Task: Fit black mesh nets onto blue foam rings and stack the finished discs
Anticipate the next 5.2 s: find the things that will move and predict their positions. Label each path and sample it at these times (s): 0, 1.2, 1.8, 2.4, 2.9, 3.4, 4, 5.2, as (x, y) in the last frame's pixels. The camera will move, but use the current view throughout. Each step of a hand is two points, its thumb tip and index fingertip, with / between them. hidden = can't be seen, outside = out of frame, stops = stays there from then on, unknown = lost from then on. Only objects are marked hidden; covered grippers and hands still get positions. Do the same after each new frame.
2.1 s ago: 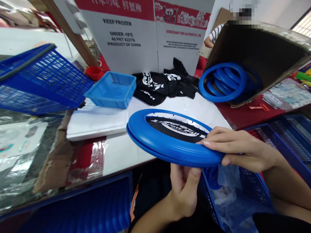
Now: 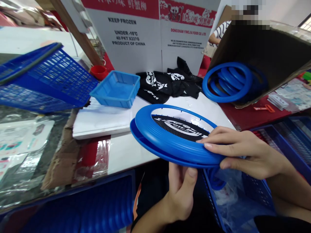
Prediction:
blue ring disc with black mesh net: (178, 134) (179, 128) (180, 130) (179, 130) (189, 131) (190, 129) (188, 128) (192, 127)
left hand: (190, 168)/(184, 142) (182, 150)/(182, 133) (182, 149)/(181, 131) (181, 150)/(180, 133) (173, 145)/(182, 141) (173, 146)/(185, 145) (169, 145)/(182, 139) (172, 128)/(161, 128)
right hand: (220, 167)/(202, 145) (210, 154)/(190, 138) (213, 152)/(191, 137) (212, 153)/(190, 141) (201, 159)/(183, 151) (199, 156)/(188, 151) (200, 155)/(189, 152) (199, 160)/(193, 157)

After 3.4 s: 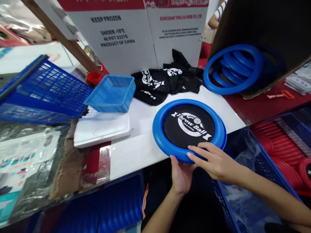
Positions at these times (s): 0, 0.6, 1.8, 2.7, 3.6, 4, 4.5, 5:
left hand: (172, 150)/(186, 147) (170, 147)/(184, 140) (171, 129)/(160, 130) (168, 129)/(161, 129) (170, 128)/(159, 125) (168, 128)/(159, 125) stops
right hand: (201, 160)/(188, 155) (203, 158)/(190, 155) (203, 162)/(195, 159) (202, 163)/(193, 159) (200, 165)/(199, 150) (200, 163)/(200, 149) (200, 164)/(199, 149) (204, 153)/(199, 148)

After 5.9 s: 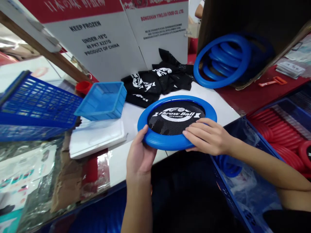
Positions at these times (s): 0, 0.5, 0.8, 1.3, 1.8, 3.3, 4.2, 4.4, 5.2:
blue ring disc with black mesh net: (177, 121) (170, 121) (167, 123) (172, 125) (174, 126) (180, 133) (185, 132) (182, 132) (179, 141)
left hand: (148, 125)/(151, 118) (171, 143)/(175, 127) (137, 141)/(133, 128) (149, 142)/(151, 122) (144, 143)/(147, 124) (169, 155)/(176, 128) (175, 158)/(182, 136) (185, 154)/(192, 134) (134, 161)/(138, 139)
right hand: (185, 150)/(184, 135) (178, 146)/(176, 125) (200, 127)/(194, 108) (197, 136)/(189, 114) (194, 148)/(187, 125) (208, 144)/(199, 121) (210, 150)/(203, 128) (205, 153)/(200, 126) (207, 152)/(200, 127)

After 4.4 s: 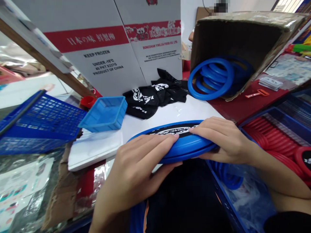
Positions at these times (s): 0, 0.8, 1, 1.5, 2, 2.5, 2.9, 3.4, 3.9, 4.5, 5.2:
blue ring disc with black mesh net: (174, 138) (172, 147) (168, 141) (168, 145) (169, 144) (170, 139) (171, 139) (169, 142) (172, 140) (166, 133) (170, 132)
left hand: (177, 158)/(181, 140) (134, 166)/(139, 146) (127, 157)/(131, 137) (166, 168)/(167, 145) (151, 169)/(156, 145) (160, 158)/(168, 139) (155, 157)/(157, 138) (145, 162)/(146, 137) (163, 163)/(167, 144) (136, 155)/(140, 139) (156, 149)/(161, 131)
right hand: (193, 156)/(189, 133) (196, 155)/(189, 135) (204, 141)/(199, 129) (187, 167)/(181, 140) (183, 166)/(178, 144) (190, 152)/(185, 131) (183, 151)/(181, 135) (198, 146)/(195, 130) (189, 158)/(186, 139) (189, 145)/(187, 129) (195, 142)/(191, 124)

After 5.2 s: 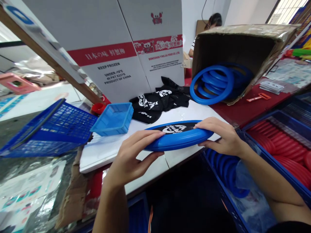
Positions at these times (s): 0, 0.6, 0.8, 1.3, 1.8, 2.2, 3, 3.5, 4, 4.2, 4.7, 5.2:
blue ring disc with black mesh net: (175, 134) (177, 135) (175, 136) (180, 134) (181, 135) (180, 136) (176, 136) (174, 137) (174, 140) (175, 138) (168, 142) (172, 139)
left hand: (163, 149)/(167, 132) (172, 151)/(177, 136) (172, 153)/(178, 138) (162, 150)/(166, 135) (176, 155)/(180, 137) (174, 155)/(175, 135) (175, 148)/(177, 135) (149, 151)/(146, 135) (178, 157)/(180, 142) (179, 154)/(181, 140) (145, 160)/(144, 142) (172, 155)/(172, 139)
right hand: (198, 143)/(194, 127) (189, 148)/(186, 135) (188, 151)/(185, 137) (197, 146)/(191, 130) (186, 153)/(184, 136) (192, 150)/(187, 135) (185, 146)/(187, 133) (202, 141)/(200, 125) (184, 158)/(180, 140) (184, 152)/(180, 139) (189, 148)/(188, 128) (185, 149)/(185, 130)

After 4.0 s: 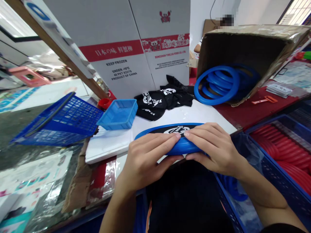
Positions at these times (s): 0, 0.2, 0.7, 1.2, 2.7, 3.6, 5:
blue ring disc with black mesh net: (177, 137) (178, 135) (171, 138) (175, 135) (173, 129) (173, 108) (181, 111)
left hand: (180, 153)/(183, 138) (181, 150)/(185, 136) (148, 153)/(147, 137) (174, 151)/(175, 135) (156, 140)/(151, 123) (164, 130)/(142, 108) (156, 122)/(150, 113)
right hand: (186, 154)/(183, 137) (186, 149)/(183, 135) (191, 145)/(192, 125) (187, 146)/(188, 127) (192, 134)/(197, 114) (197, 108)/(196, 106) (198, 106)/(197, 111)

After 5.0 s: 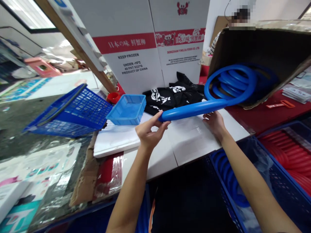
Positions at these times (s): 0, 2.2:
blue ring disc with black mesh net: (193, 110) (176, 118)
left hand: (169, 121)/(163, 111) (145, 114)/(137, 108)
right hand: (211, 106)/(208, 111) (210, 123)/(220, 115)

